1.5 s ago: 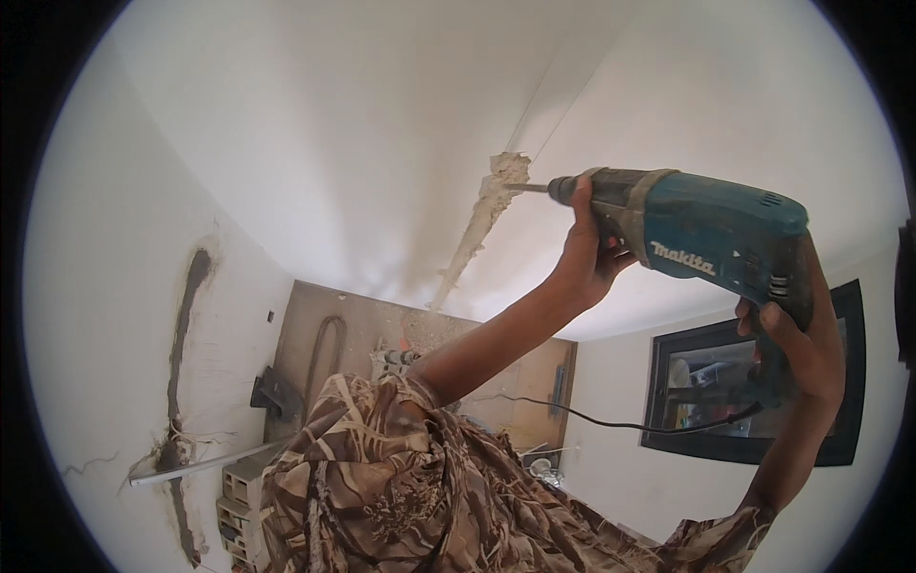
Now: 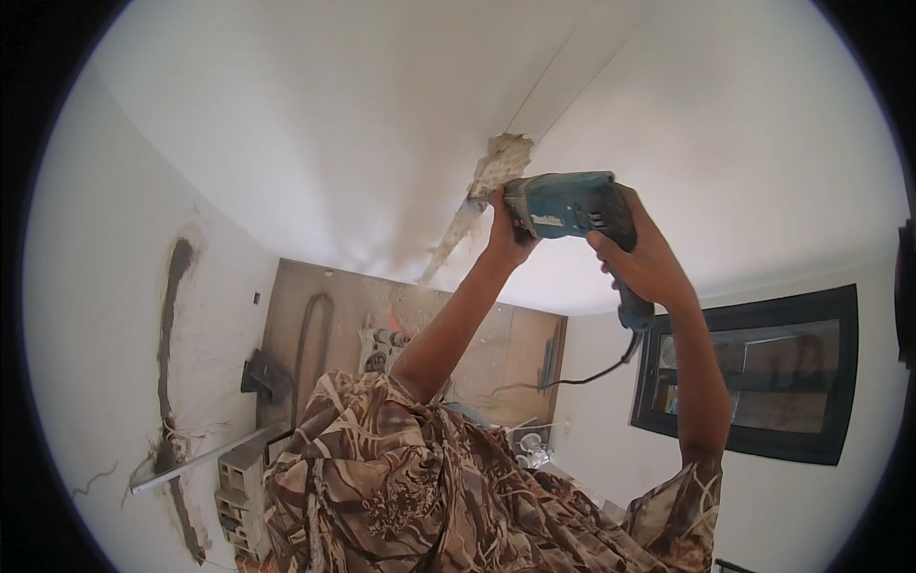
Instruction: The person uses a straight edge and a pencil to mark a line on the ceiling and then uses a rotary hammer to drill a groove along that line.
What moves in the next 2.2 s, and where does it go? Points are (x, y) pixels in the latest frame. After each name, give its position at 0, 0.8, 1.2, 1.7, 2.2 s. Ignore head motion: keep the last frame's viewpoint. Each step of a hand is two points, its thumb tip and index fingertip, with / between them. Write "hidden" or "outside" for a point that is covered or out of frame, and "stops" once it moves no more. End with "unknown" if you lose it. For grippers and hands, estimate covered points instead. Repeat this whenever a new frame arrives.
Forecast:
teal Makita rotary hammer: (570, 212) (618, 297) (632, 200) (530, 210) (493, 380)
left hand: (498, 184)/(539, 184) (550, 222)/(584, 237) (534, 166)/(576, 170) (490, 193)/(516, 189) (457, 327)/(487, 343)
right hand: (592, 240)/(610, 197) (655, 370)/(685, 316) (668, 236)/(679, 189) (550, 226)/(564, 191) (499, 428)/(522, 390)

